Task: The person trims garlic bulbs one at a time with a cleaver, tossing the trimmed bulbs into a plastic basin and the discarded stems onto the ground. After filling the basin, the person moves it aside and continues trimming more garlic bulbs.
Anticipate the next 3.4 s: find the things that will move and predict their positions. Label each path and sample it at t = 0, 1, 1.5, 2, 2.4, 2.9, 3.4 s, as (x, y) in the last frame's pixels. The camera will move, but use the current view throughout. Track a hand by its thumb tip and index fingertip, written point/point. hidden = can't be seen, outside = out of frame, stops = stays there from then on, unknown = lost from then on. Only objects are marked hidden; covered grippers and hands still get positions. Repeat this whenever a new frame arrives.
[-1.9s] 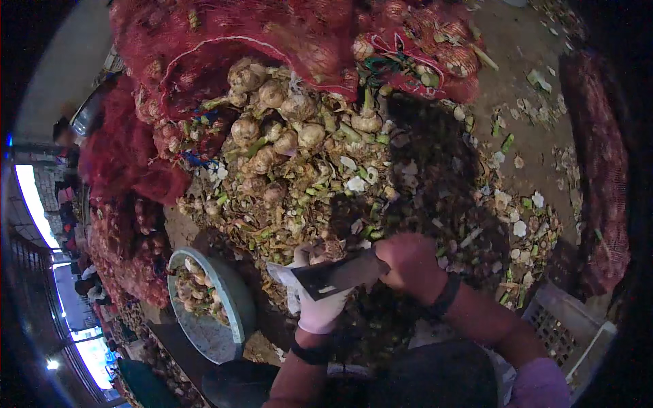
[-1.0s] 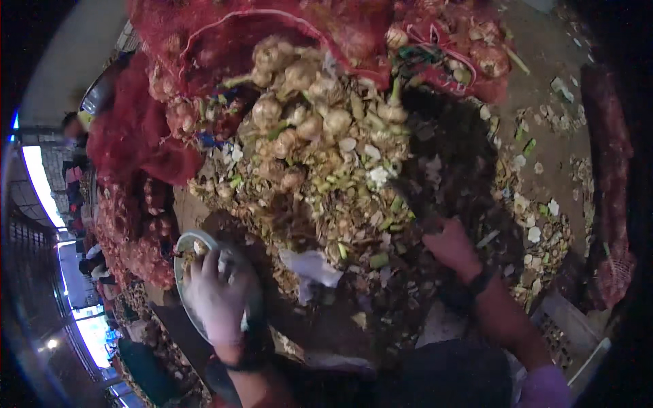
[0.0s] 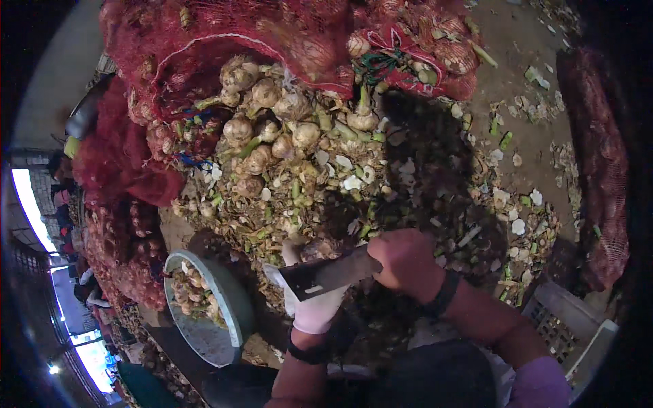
steel cleaver: (332, 273) (359, 198) (388, 218) (362, 229) (331, 270) (359, 181) (384, 205)
garlic bulb: (320, 252) (353, 277) (243, 286) hidden hidden hidden hidden
garlic bulb: hidden hidden hidden (336, 212) (331, 241) (356, 266) hidden
left hand: (354, 260)/(307, 236) (372, 289)/(332, 240) (256, 272)/(247, 261) (344, 236)/(327, 201) (357, 256)/(308, 221) (368, 273)/(325, 220) (285, 225)/(277, 197)
right hand: (375, 264)/(379, 254) (367, 254)/(360, 242) (400, 240)/(406, 232) (395, 241)/(402, 229) (381, 266)/(382, 254) (363, 233)/(360, 220) (402, 238)/(405, 227)

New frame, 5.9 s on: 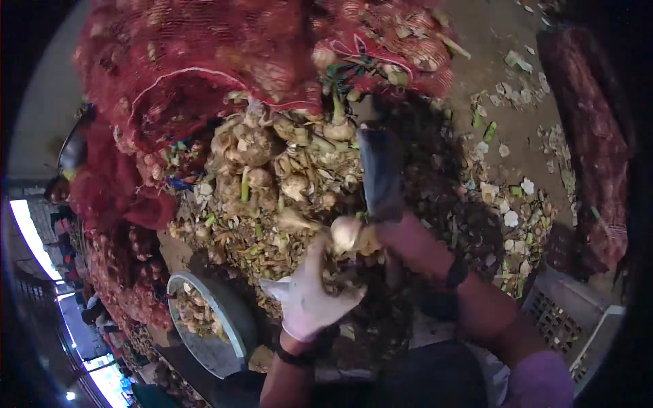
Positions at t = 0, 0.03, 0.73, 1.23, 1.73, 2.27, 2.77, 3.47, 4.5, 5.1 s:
steel cleaver: (381, 175) (371, 182) (427, 197) (360, 241) (328, 282) (344, 206) (334, 234) (368, 185) (421, 208) (337, 253)
garlic bulb: (347, 234) (342, 240) (200, 318) hidden hidden hidden hidden hidden hidden hidden
garlic bulb: (295, 188) (295, 188) (295, 188) (311, 240) (317, 262) (362, 292) hidden hidden hidden hidden
garlic bulb: hidden hidden hidden hidden hidden hidden hidden (346, 250) (190, 317) hidden
left hand: (353, 280)/(342, 234) (354, 276)/(334, 229) (231, 308)/(192, 301) (329, 239)/(295, 214) (344, 274)/(297, 248) (355, 283)/(340, 251) (247, 231)/(244, 238) (337, 287)/(324, 249) (202, 310)/(172, 314) (309, 254)/(284, 217)
right hand: (368, 228)/(359, 229) (363, 238)/(357, 235) (417, 223)/(425, 217) (386, 249)/(388, 234) (370, 269)/(372, 261) (346, 262)/(343, 243) (368, 254)/(374, 243) (357, 238)/(355, 239) (418, 228)/(422, 218) (380, 253)/(384, 244)

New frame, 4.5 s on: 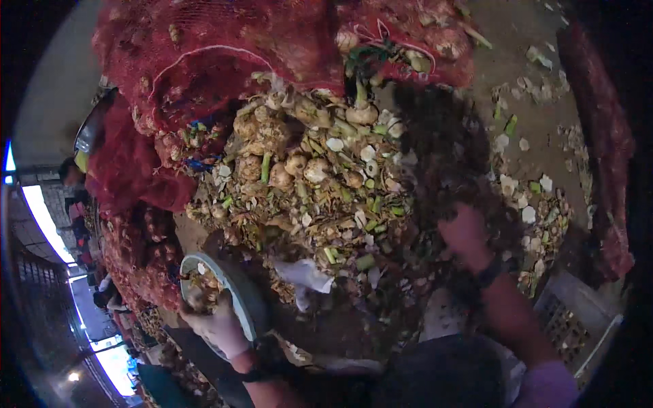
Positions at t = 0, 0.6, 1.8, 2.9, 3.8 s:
steel cleaver: (441, 196) (356, 236) (350, 246) (352, 257) (390, 194)
garlic bulb: hidden hidden (312, 170) (334, 243) hidden
left hand: (214, 291)/(183, 294) (327, 237)/(303, 198) (337, 267)/(328, 245) (355, 249)/(316, 230) (278, 204)/(262, 182)
right hand: (438, 216)/(442, 206) (399, 238)/(403, 229) (383, 242)/(387, 229) (395, 246)/(398, 242) (406, 229)/(407, 220)

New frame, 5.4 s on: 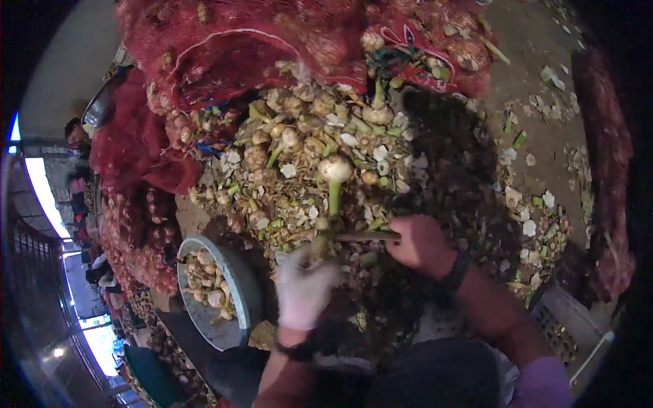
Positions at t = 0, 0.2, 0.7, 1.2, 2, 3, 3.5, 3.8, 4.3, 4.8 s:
steel cleaver: (362, 236) (391, 206) (341, 250) (367, 251) (414, 202) (380, 202) (330, 278) (366, 247) (399, 205) (332, 254)
garlic bulb with green stem: (335, 169) (335, 169) (337, 223) (329, 250) hidden hidden hidden hidden hidden hidden
large garlic bulb: hidden hidden hidden hidden hidden (341, 249) (323, 246) (319, 259) (204, 287) (204, 287)
garlic bulb: hidden hidden hidden hidden hidden (253, 194) (253, 194) (253, 194) (283, 220) (311, 243)
left hand: (334, 264)/(328, 255) (265, 255)/(237, 232) (362, 244)/(323, 204) (364, 262)/(307, 228) (221, 258)/(200, 232) (338, 270)/(334, 251) (357, 259)/(310, 223) (350, 268)/(303, 234) (255, 191)/(242, 183) (328, 251)/(323, 237)
right hand: (386, 242)/(394, 231) (403, 232)/(408, 225) (386, 249)/(391, 242) (392, 249)/(395, 239) (419, 231)/(420, 221) (387, 244)/(388, 237) (379, 272)/(384, 261) (398, 245)/(403, 235) (410, 232)/(413, 221) (378, 256)/(378, 244)

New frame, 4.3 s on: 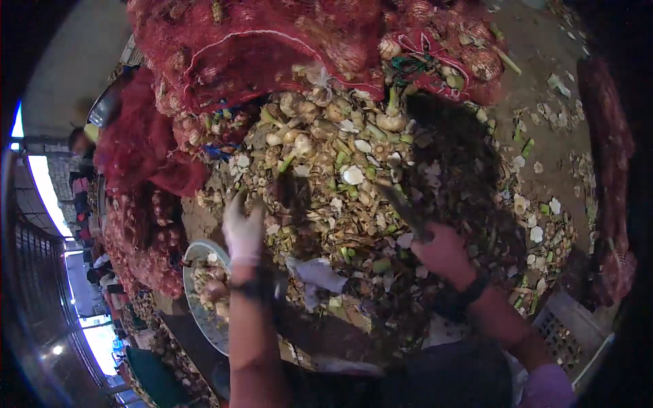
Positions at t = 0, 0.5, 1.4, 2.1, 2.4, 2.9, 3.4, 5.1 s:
steel cleaver: (404, 212) (338, 264) (347, 278) (396, 205) (370, 230) (341, 278) (382, 184) hidden
garlic bulb: (288, 230) (317, 253) (336, 256) hidden hidden hidden hidden hidden
garlic bulb with green stem: (303, 145) (303, 145) (303, 145) (281, 147) (324, 214) (333, 256) (379, 275) hidden
left hand: (257, 199)/(243, 190) (335, 261)/(329, 247) (370, 270)/(320, 238) (293, 156)/(268, 144) (336, 228)/(312, 200) (359, 272)/(311, 247) (373, 269)/(357, 241) (175, 293)/(177, 283)
right hand: (416, 239)/(418, 228) (384, 265)/(385, 253) (392, 273)/(395, 261) (407, 236)/(412, 226) (397, 246)/(402, 235) (387, 262)/(390, 255) (370, 250)/(366, 235) (409, 243)/(407, 230)

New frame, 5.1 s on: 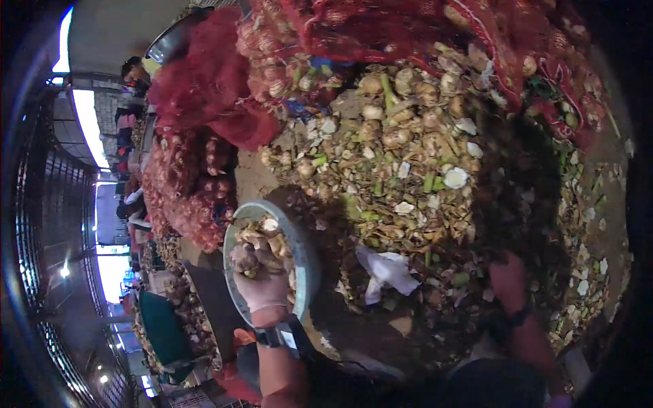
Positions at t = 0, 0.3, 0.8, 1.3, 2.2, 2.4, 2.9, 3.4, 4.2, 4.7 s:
steel cleaver: hidden hidden hidden (495, 240) hidden hidden (487, 111) hidden hidden (373, 214)
garlic bulb: hidden hidden hidden hidden hidden hidden (329, 130) (282, 173) hidden hidden
garlic bulb: (270, 157) (270, 157) (270, 157) (270, 157) (270, 157) (270, 157) (270, 157) (270, 157) (301, 143) (347, 218)
left hand: (244, 246)/(249, 236) (312, 160)/(300, 148) (349, 199)/(347, 193) (237, 259)/(216, 245) (290, 156)/(278, 157) (295, 146)/(283, 152) (318, 117)/(324, 113) (285, 179)/(273, 160) (315, 151)/(309, 151) (370, 216)/(358, 205)
right hand: (494, 262)/(494, 249) (499, 266)/(507, 251) (488, 267)/(492, 260) (496, 263)/(501, 255) (586, 204)/(589, 185) (611, 220)/(624, 209) (525, 155)/(547, 130) (486, 207)/(489, 188) (464, 246)/(471, 229) (397, 233)/(408, 217)

